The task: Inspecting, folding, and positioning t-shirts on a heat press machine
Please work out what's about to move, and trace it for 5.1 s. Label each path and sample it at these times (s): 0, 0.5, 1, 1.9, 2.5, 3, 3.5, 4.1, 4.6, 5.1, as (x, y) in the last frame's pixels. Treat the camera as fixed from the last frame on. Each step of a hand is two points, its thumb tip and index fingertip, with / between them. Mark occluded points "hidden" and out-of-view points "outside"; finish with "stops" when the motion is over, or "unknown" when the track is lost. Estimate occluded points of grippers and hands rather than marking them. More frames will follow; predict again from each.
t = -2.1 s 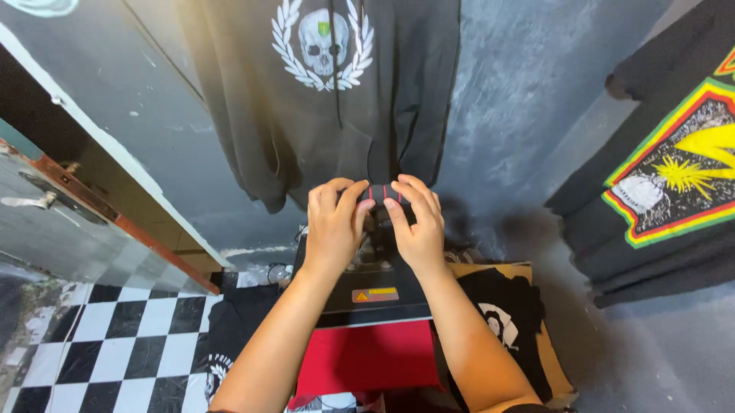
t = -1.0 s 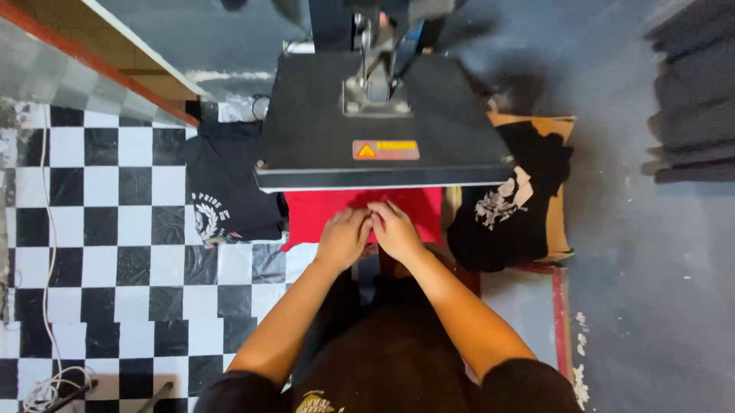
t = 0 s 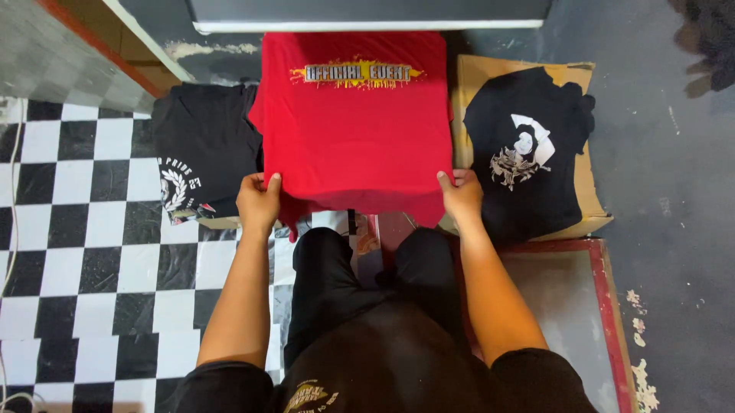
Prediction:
red t-shirt with yellow and white Official Event print: (355, 124) (361, 159) (361, 162) (366, 211) (369, 228) (355, 233) (370, 220) (376, 201) (381, 211) (376, 197)
left hand: (280, 176)/(268, 178) (277, 234)/(263, 233) (252, 211)/(255, 218) (182, 189)/(181, 182) (188, 200)/(182, 193) (214, 229)/(212, 217) (215, 213)/(206, 194) (242, 172)/(236, 174) (384, 188)/(374, 166) (382, 224)/(377, 171)
right hand: (437, 172)/(451, 173) (446, 225)/(453, 222) (461, 203)/(459, 207) (538, 176)/(544, 163) (542, 184)/(549, 175) (497, 222)/(503, 194) (536, 196)/(537, 182) (517, 167)/(521, 160) (384, 191)/(387, 173) (385, 205)/(399, 172)

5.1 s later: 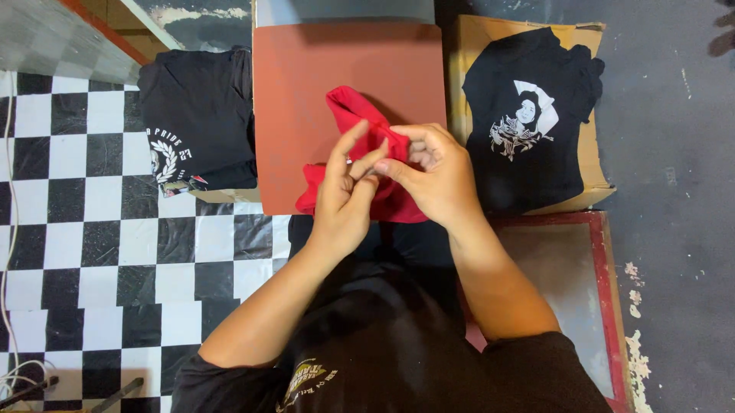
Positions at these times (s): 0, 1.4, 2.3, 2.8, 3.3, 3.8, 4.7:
red t-shirt with yellow and white Official Event print: (365, 155) (386, 160) (146, 151) (135, 60) (184, 104) stops
left hand: (370, 182)/(364, 124) (273, 143)/(266, 128) outside outside (135, 163)/(130, 149) (345, 132)/(345, 128) (417, 160)/(406, 163)
right hand: (374, 162)/(389, 127) (513, 74)/(498, 65) (162, 57)/(150, 47) (164, 56)/(147, 44) (253, 145)/(249, 148) (420, 139)/(410, 139) (481, 151)/(489, 156)

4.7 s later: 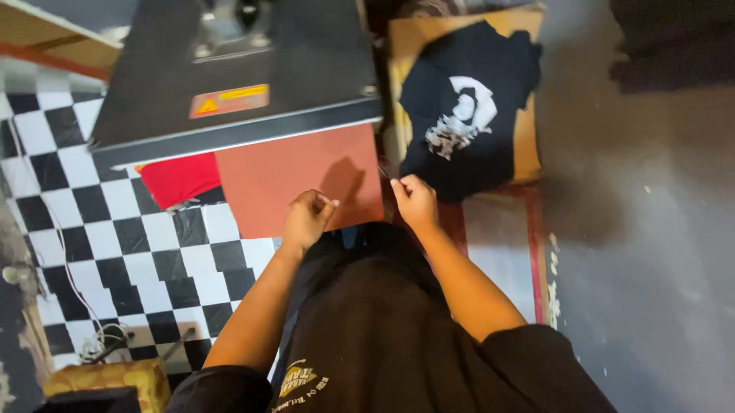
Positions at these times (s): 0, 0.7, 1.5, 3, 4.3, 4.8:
red t-shirt with yellow and white Official Event print: (181, 180) (181, 180) (166, 137) (323, 188) (453, 107) (453, 107)
left hand: (335, 206)/(328, 207) (187, 194)/(188, 193) (154, 200)/(150, 205) (243, 277)/(237, 273) (306, 224)/(306, 218) (174, 258)/(171, 253)
right hand: (392, 184)/(401, 185) (236, 199)/(230, 197) (151, 218)/(143, 218) (370, 254)/(373, 243) (393, 220)/(392, 214) (220, 244)/(213, 244)

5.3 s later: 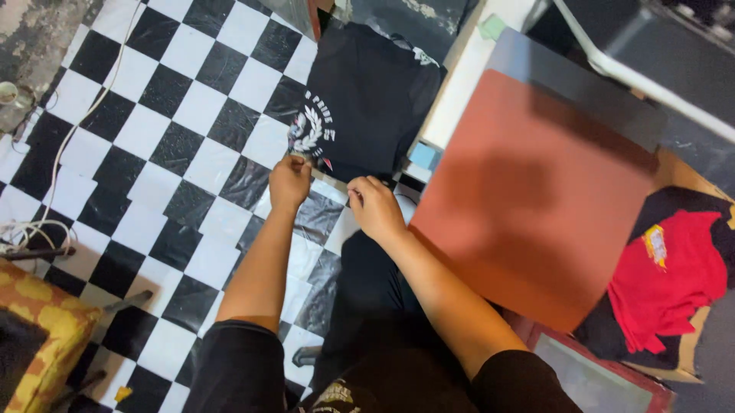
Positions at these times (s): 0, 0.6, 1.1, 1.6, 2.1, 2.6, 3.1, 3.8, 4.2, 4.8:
black t-shirt with white Pride 27 wreath print: (365, 103) (367, 99) (306, 197) (458, 385) (588, 397) (683, 227) (592, 210) (591, 210) (583, 203) (586, 202)
left hand: (309, 165)/(303, 164) (313, 141)/(306, 141) (293, 153)/(266, 119) (300, 254)/(283, 248) (521, 245)/(510, 230) (528, 226)/(531, 223) (452, 237)/(453, 231) (450, 230)/(449, 224) stops
right hand: (351, 195)/(350, 189) (336, 187)/(345, 156) (343, 199)/(343, 182) (489, 302)/(478, 294) (700, 356)/(708, 329) (649, 292)/(655, 294) (561, 291)/(565, 283) (554, 290)/(562, 284) (549, 279)/(556, 273) (547, 278)/(557, 272)

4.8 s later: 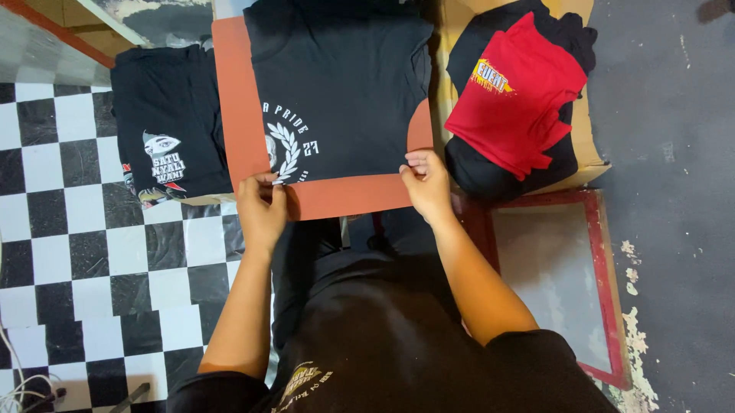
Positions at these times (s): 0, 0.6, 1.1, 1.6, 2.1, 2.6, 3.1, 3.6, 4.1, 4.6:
left hand: (279, 188)/(274, 181) (279, 176)/(272, 178) (276, 179)/(269, 178) (294, 175)/(272, 161) (290, 182)/(281, 162) (276, 185)/(273, 178) (284, 193)/(270, 182) (318, 172)/(312, 160) (325, 174)/(323, 161) (310, 182)/(294, 167)
right hand: (400, 169)/(405, 159) (395, 163)/(406, 151) (377, 164)/(388, 136) (355, 177)/(360, 165) (363, 172)/(368, 165) (410, 160)/(396, 157) (399, 179)/(393, 167) (390, 169)/(387, 163) (386, 172)/(385, 162) (393, 169)/(399, 151)

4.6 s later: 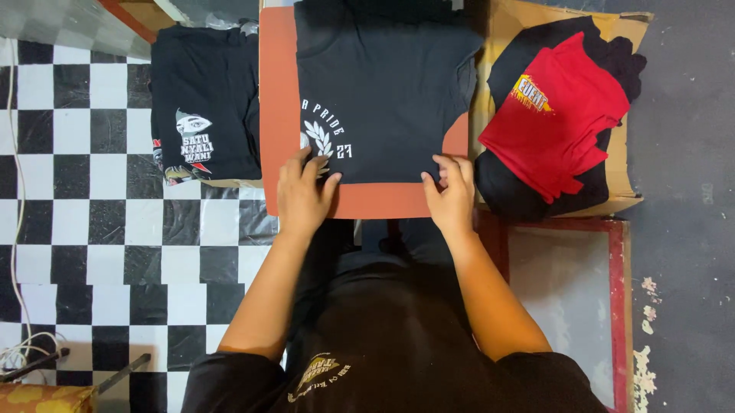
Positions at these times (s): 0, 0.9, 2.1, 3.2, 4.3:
black t-shirt with white Pride 27 wreath print: (384, 94) (377, 100) (398, 151) (373, 153) (376, 156)
left hand: (339, 176)/(325, 159) (306, 152)/(313, 153) (347, 184)/(349, 174) (305, 165)/(280, 150) (321, 187)/(312, 174)
right hand: (424, 174)/(434, 156) (369, 181)/(361, 173) (369, 156)/(366, 122) (405, 161)/(411, 132) (432, 180)/(437, 169)

